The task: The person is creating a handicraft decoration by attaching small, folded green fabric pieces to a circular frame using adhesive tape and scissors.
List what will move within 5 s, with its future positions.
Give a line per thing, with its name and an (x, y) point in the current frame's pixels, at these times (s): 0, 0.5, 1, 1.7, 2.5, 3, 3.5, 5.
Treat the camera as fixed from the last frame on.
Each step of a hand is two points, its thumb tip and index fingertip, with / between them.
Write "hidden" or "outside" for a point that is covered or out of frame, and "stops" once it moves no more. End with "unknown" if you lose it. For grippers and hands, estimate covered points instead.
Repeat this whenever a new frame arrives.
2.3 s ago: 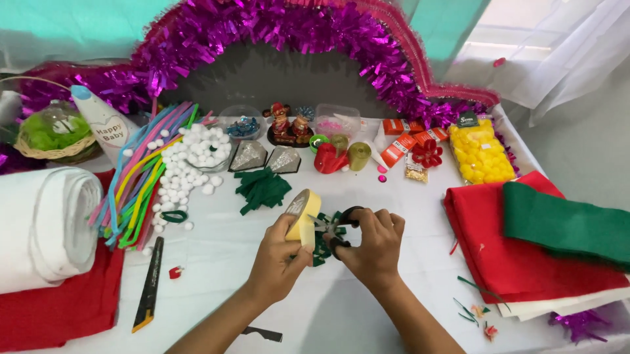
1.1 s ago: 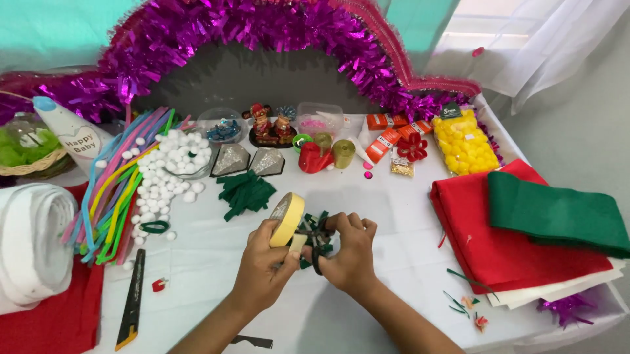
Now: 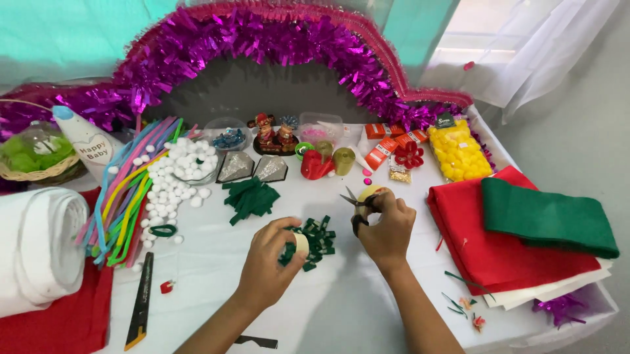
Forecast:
roll of yellowish masking tape: (373, 200) (357, 208) (366, 215) stops
black-handled scissors: (361, 206) (351, 209) (326, 246) (330, 254) (330, 255) (327, 253) (328, 253) (328, 241)
cut piece of beige masking tape: (301, 245) (293, 233) (290, 236) (291, 244) stops
left hand: (303, 249)/(296, 249) (295, 239)/(291, 226) (289, 238)/(296, 230) (291, 242)/(303, 235) (289, 245)/(304, 237) (287, 247)/(301, 234) (288, 248)/(301, 230) (288, 252)/(302, 228)
right hand: (362, 216)/(374, 205) (342, 221)/(361, 212) (317, 262)/(337, 247) (320, 272)/(337, 256) (319, 271)/(335, 259) (316, 268)/(335, 257) (316, 270)/(334, 255) (328, 253)/(337, 241)

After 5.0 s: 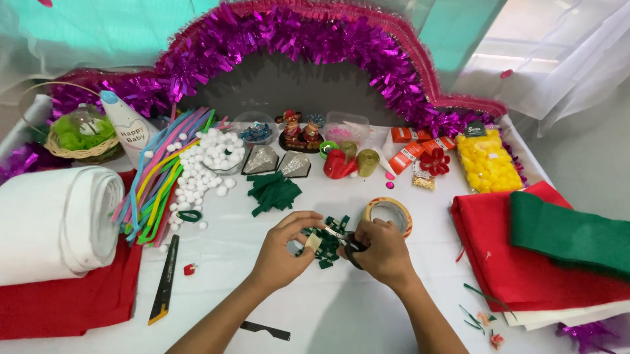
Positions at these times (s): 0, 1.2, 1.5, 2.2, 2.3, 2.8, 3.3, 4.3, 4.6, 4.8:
roll of yellowish masking tape: (387, 218) (387, 218) (387, 218) (381, 221) (380, 222) (383, 223) (364, 237) (357, 236) stops
black-handled scissors: (348, 242) (364, 234) (365, 235) (383, 209) (380, 212) (407, 202) (378, 216) (348, 241) stops
cut piece of beige masking tape: (312, 242) (322, 251) (327, 256) (324, 256) (323, 257) (325, 265) (322, 262) (293, 238) stops
left hand: (308, 249)/(323, 227) (321, 253)/(337, 237) (322, 261)/(342, 244) (322, 259)/(337, 256) (320, 260)/(335, 258) (321, 269)/(339, 268) (315, 264)/(335, 266) (291, 243)/(304, 247) stops
right hand: (347, 254)/(357, 244) (347, 241)/(364, 235) (345, 242)/(362, 237) (390, 224)/(395, 213) (387, 225)/(391, 213) (393, 208)/(410, 209) (385, 227)/(389, 213) (360, 231)/(361, 230) (360, 232)/(358, 233) (358, 232)/(356, 234)

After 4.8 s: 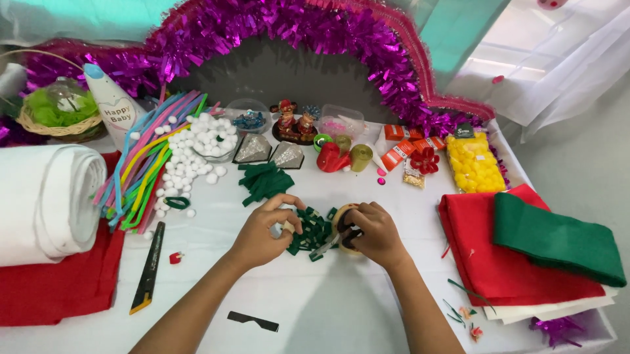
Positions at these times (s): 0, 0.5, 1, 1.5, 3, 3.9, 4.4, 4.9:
black-handled scissors: (340, 237) (366, 224) (346, 250) (342, 253) (339, 248) (343, 240) stops
cut piece of beige masking tape: (288, 227) (295, 223) (308, 226) (314, 233) (311, 228) (305, 234) stops
left hand: (286, 232)/(299, 235) (287, 228)/(302, 211) (305, 231)/(300, 200) (311, 237)/(311, 213) (312, 234)/(310, 212) (301, 236)/(318, 222) (299, 236)/(318, 228) (297, 236)/(317, 230)
right hand: (351, 224)/(350, 226) (360, 229)/(369, 219) (335, 264)/(356, 258) (331, 268)/(351, 262) (327, 260)/(357, 256) (332, 249)/(352, 251) (337, 250)/(351, 244) (339, 250)/(353, 247)

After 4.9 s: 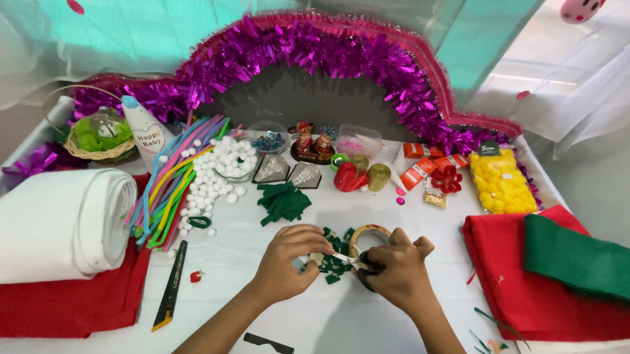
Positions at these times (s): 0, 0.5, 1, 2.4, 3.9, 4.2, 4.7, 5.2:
black-handled scissors: (359, 264) (357, 266) (392, 245) (391, 237) (379, 238) (373, 237) (374, 239) (369, 238)
cut piece of beige masking tape: (315, 259) (314, 254) hidden (338, 285) (346, 288) stops
left hand: (312, 260)/(332, 254) (309, 259)/(331, 237) (327, 262)/(349, 251) (332, 285)/(347, 245) (339, 290)/(354, 241) stops
right hand: (355, 274)/(370, 271) (368, 273)/(367, 274) (367, 261)/(372, 258) (374, 244)/(367, 242) (368, 244)/(377, 247) (367, 244)/(375, 247) (368, 241)/(378, 241) (365, 240)/(373, 241)

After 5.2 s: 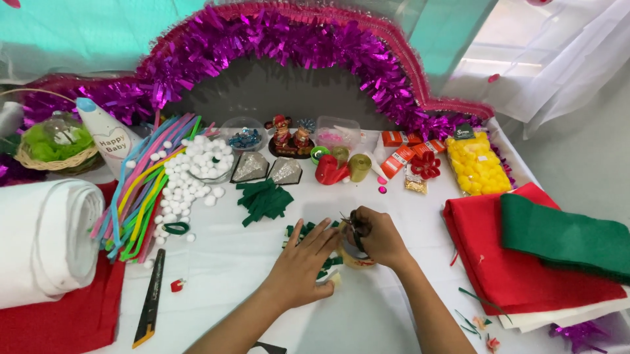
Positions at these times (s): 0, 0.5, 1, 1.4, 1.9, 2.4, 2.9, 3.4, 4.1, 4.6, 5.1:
black-handled scissors: (353, 228) (364, 223) (358, 263) (350, 269) (351, 270) (350, 269) (349, 266) (345, 260) (345, 256) (356, 247) (346, 255)
cut piece of beige masking tape: (335, 280) (336, 281) (310, 243) (317, 250) (318, 252) (317, 250) (315, 248) (310, 245) (307, 241) (307, 246) (310, 253)
left hand: (332, 282)/(341, 236) (333, 284)/(340, 237) (313, 244)/(297, 215) (316, 251)/(307, 226) (320, 253)/(311, 230) (321, 251)/(311, 229) (317, 250)/(310, 229) (313, 247)/(308, 223) (308, 242)/(305, 224) (305, 244)/(305, 226) (310, 253)/(316, 238)
right hand: (349, 231)/(358, 231) (358, 231)/(369, 230) (345, 270)/(353, 270) (337, 286)/(367, 276) (337, 285)/(369, 275) (336, 286)/(369, 275) (336, 281)/(372, 271) (335, 274)/(368, 269) (333, 268)/(370, 265) (346, 257)/(381, 258) (343, 263)/(371, 263)

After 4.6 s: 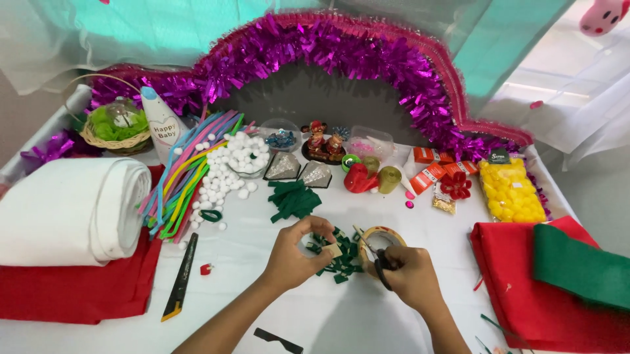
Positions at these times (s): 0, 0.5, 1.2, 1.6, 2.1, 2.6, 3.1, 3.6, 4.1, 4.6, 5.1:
black-handled scissors: (378, 259) (367, 266) (402, 244) (396, 246) (416, 236) (404, 237) (402, 237) (407, 239) (377, 274) (364, 279) (363, 277)
cut piece of beige masking tape: (332, 251) (334, 258) hidden hidden (340, 287) (357, 288) (358, 291) (360, 290) (336, 245) (339, 251) (339, 251)
left hand: (330, 249)/(331, 231) (334, 258)/(341, 244) (337, 266)/(352, 246) (345, 284)/(370, 276) (344, 285)/(364, 264) (355, 287)/(365, 236) (354, 290)/(370, 241) (357, 290)/(365, 244) (337, 241)/(330, 223) (341, 252)/(337, 233) (341, 252)/(337, 234)
right hand: (366, 268)/(402, 273) (363, 273)/(391, 277) (377, 256)/(379, 262) (375, 265)/(379, 256) (395, 243)/(397, 244) (383, 243)/(377, 242) (384, 244)/(383, 242) (387, 240)/(384, 243) (360, 279)/(377, 282) (349, 290)/(379, 287) (348, 290)/(381, 288)

